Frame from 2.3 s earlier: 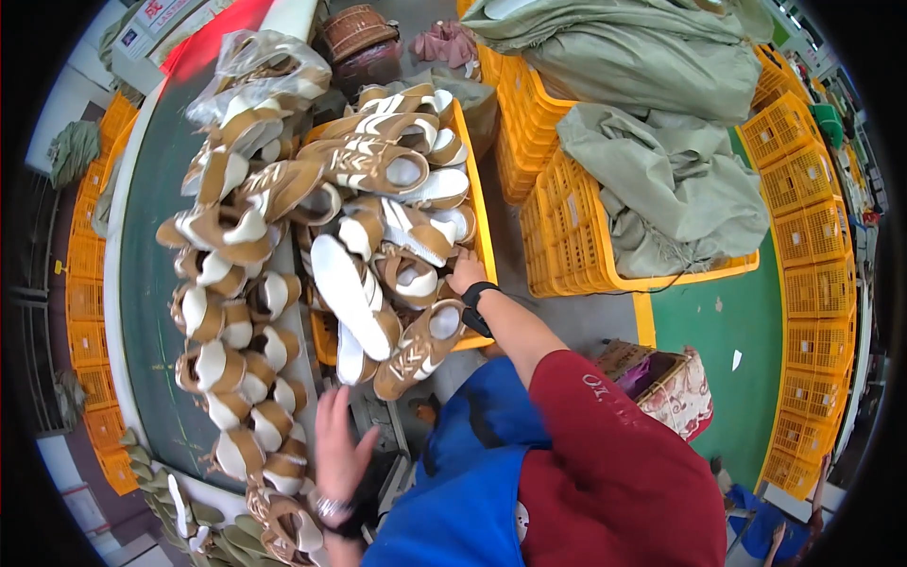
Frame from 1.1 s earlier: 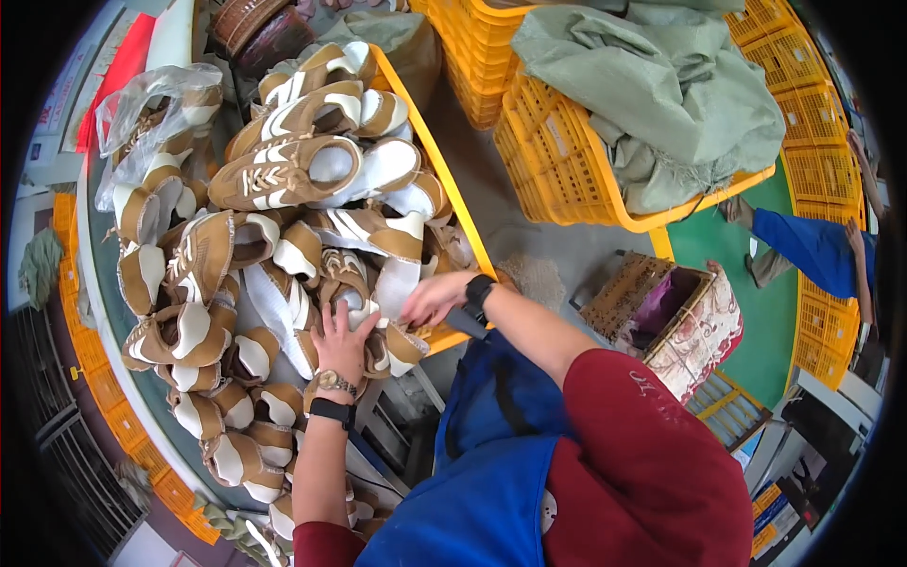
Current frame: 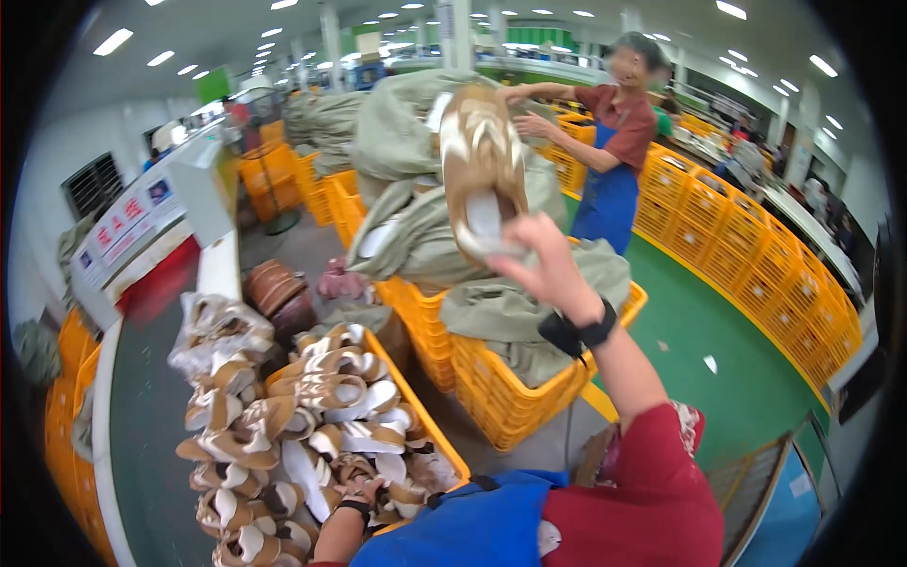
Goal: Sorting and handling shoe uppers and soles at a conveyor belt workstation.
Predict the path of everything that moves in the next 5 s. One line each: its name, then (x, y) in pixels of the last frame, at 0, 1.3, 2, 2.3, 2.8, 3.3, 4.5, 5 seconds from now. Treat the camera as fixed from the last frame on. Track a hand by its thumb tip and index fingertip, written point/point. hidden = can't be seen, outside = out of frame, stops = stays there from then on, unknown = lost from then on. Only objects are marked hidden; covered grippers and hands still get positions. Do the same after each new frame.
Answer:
brown laced shoe upper: (480, 173) outside hidden hidden hidden hidden hidden hidden
left hand: (380, 494)/(380, 479) outside unknown
right hand: (495, 264)/(506, 240) (412, 558)/(388, 556) (417, 530)/(413, 529) (475, 544)/(468, 538) (509, 520)/(499, 515) (530, 474)/(519, 474) (376, 481)/(372, 460) (410, 448)/(406, 452)

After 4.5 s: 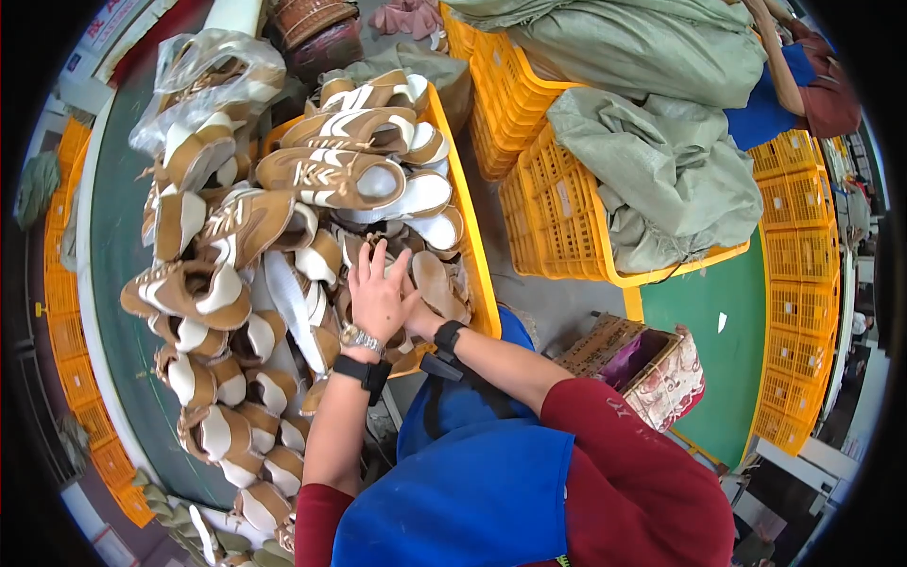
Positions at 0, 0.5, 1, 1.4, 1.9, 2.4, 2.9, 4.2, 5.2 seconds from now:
brown shoe upper with white insole: hidden hidden (478, 299) (474, 283) (357, 331) (342, 322) (386, 328) (378, 330) (334, 499)
brown shoe upper with white insole: (408, 197) (408, 197) (408, 197) (408, 197) (408, 197) (408, 197) (411, 202) (505, 215) (391, 277)
brown shoe upper with white insole: (434, 228) (434, 228) (434, 228) (434, 228) (434, 228) (430, 273) (458, 290) (458, 290) hidden
left hand: (411, 294)/(404, 254) (405, 302)/(406, 267) (409, 271)/(400, 236) (402, 215)/(408, 213) (361, 334)/(348, 307) (365, 357)/(345, 325) (401, 326)/(389, 311) (389, 327)/(387, 310) (371, 531)/(339, 490)
right hand: (391, 296)/(395, 263) (439, 239)/(432, 240) (521, 342)/(514, 317) (539, 359)/(542, 303) (449, 261)/(454, 230) (436, 292)/(438, 280) (449, 208)/(447, 201) (548, 249)/(532, 253) (445, 250)/(427, 234)

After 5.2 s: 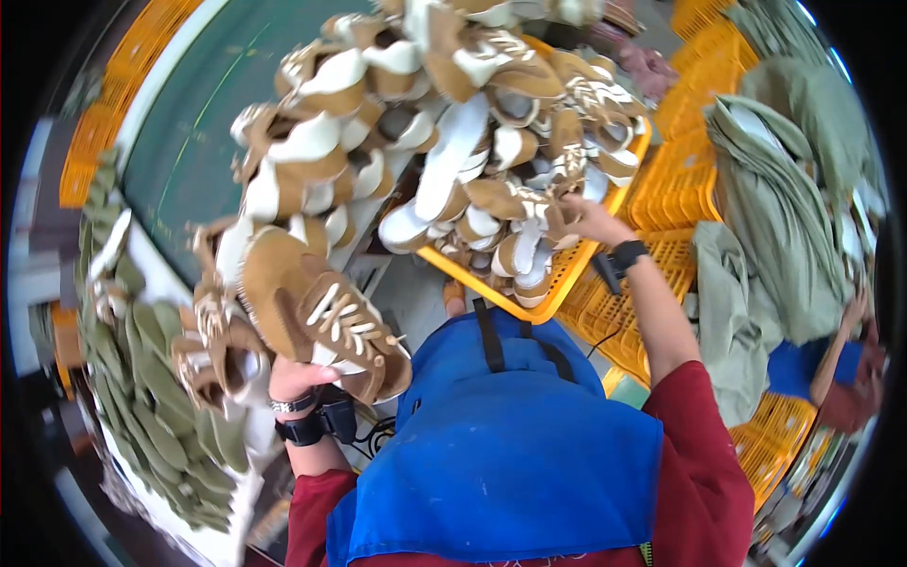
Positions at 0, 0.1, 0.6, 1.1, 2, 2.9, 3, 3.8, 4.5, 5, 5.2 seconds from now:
brown shoe upper with white insole: (323, 315) (295, 396) (321, 535) (408, 517) (522, 494) hidden hidden (213, 502) (91, 368) hidden hidden
brown shoe upper with white insole: hidden hidden (383, 344) (383, 344) (383, 344) (384, 379) (381, 386) (403, 266) (574, 197) stops
left hand: (333, 375)/(330, 312) (316, 449)/(287, 378) (318, 552)/(302, 534) (416, 514)/(395, 515) (518, 491)/(535, 483) (531, 463)/(537, 471) (530, 464)/(535, 473) (215, 517)/(204, 503) (83, 387)/(85, 372) (104, 358)/(99, 335) (155, 431)/(151, 407)
right hand: (566, 225)/(562, 205) (602, 172)/(603, 153) (452, 355)/(439, 350) (398, 353)/(404, 347) (386, 348)/(384, 344) (394, 382)/(378, 382) (393, 387)/(378, 391) (434, 256)/(413, 224) (533, 268)/(529, 271) (494, 361)/(495, 355) (491, 397)/(492, 393)

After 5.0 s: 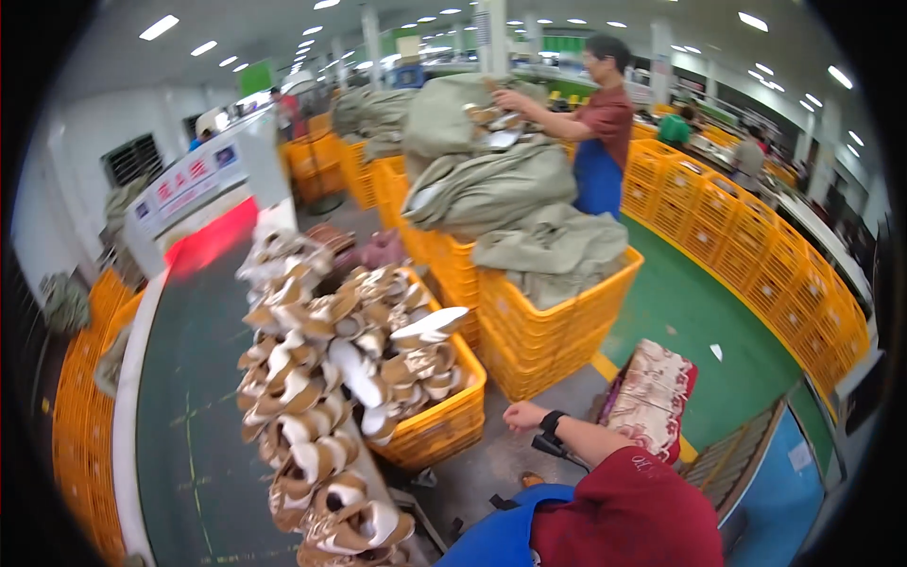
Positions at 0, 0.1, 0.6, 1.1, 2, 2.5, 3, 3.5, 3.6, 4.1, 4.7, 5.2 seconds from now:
left hand: outside outside (574, 426)/(567, 400) (443, 282)/(444, 280) (536, 293)/(532, 274) (569, 272)/(564, 259) (558, 255)/(552, 248) (560, 258)/(558, 248) (562, 255)/(561, 245) (532, 201)/(530, 187) (504, 192)/(496, 182) (449, 177)/(441, 174)
right hand: (505, 419)/(503, 419) (540, 437)/(540, 438) (615, 456)/(614, 454) (634, 469)/(635, 474) (606, 364)/(603, 369) (607, 343)/(606, 347) (594, 347)/(595, 351) (601, 362)/(602, 366) (603, 356)/(605, 361) (593, 201)/(590, 203) (532, 189)/(527, 177) (517, 190)/(512, 175)

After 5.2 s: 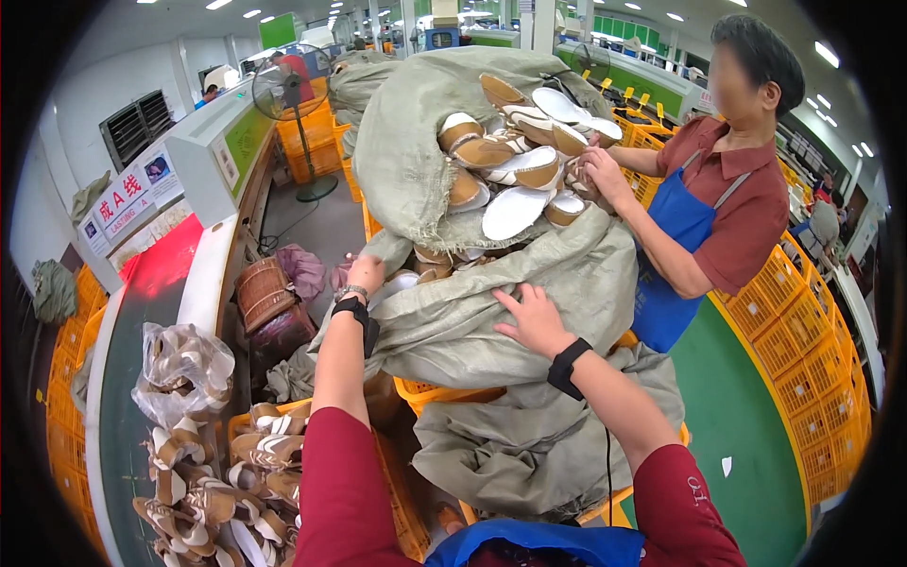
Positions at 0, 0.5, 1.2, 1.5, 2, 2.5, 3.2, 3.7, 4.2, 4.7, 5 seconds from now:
left hand: (388, 263)/(378, 252) (434, 241)/(438, 246) (462, 320)/(449, 291) (459, 322)/(448, 289) (548, 505)/(559, 472) (566, 557)/(575, 528) outside unknown
right hand: (504, 327)/(501, 293) (497, 327)/(497, 301) (541, 152)/(547, 131) (528, 156)/(540, 135) (577, 442)/(564, 430) (590, 538)/(585, 533) outside/(598, 564) outside/(587, 563) (577, 566)/(575, 558) (591, 556)/(588, 549) (598, 541)/(592, 537)

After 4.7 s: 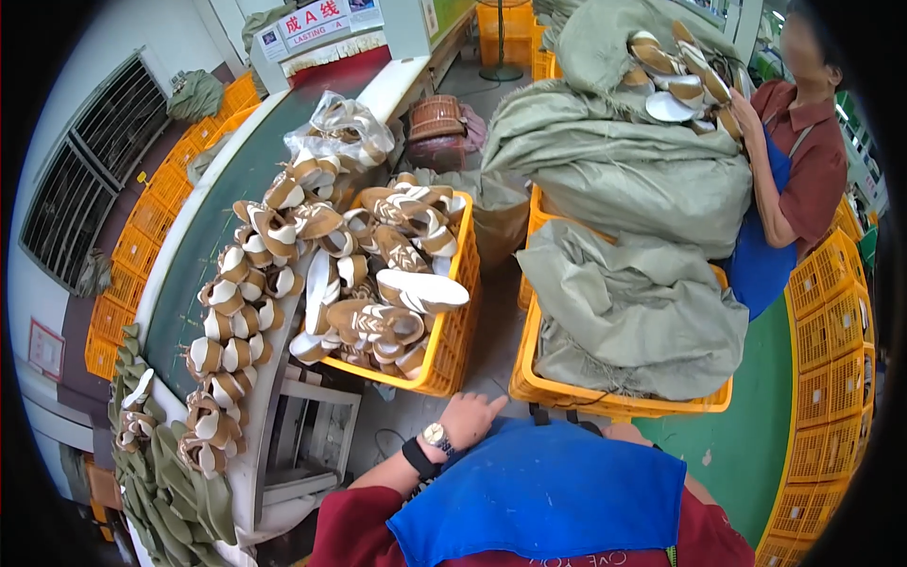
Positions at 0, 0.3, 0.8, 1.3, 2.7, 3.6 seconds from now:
left hand: (490, 424)/(503, 400) (546, 430)/(556, 402) (550, 434)/(557, 403) (554, 425)/(568, 397) (542, 427)/(554, 397) (565, 427)/(584, 412)
right hand: (602, 443)/(601, 438) (613, 435)/(609, 431) (609, 434)/(604, 428) (619, 457)/(619, 455) (610, 456)/(606, 454) (613, 484)/(609, 480)

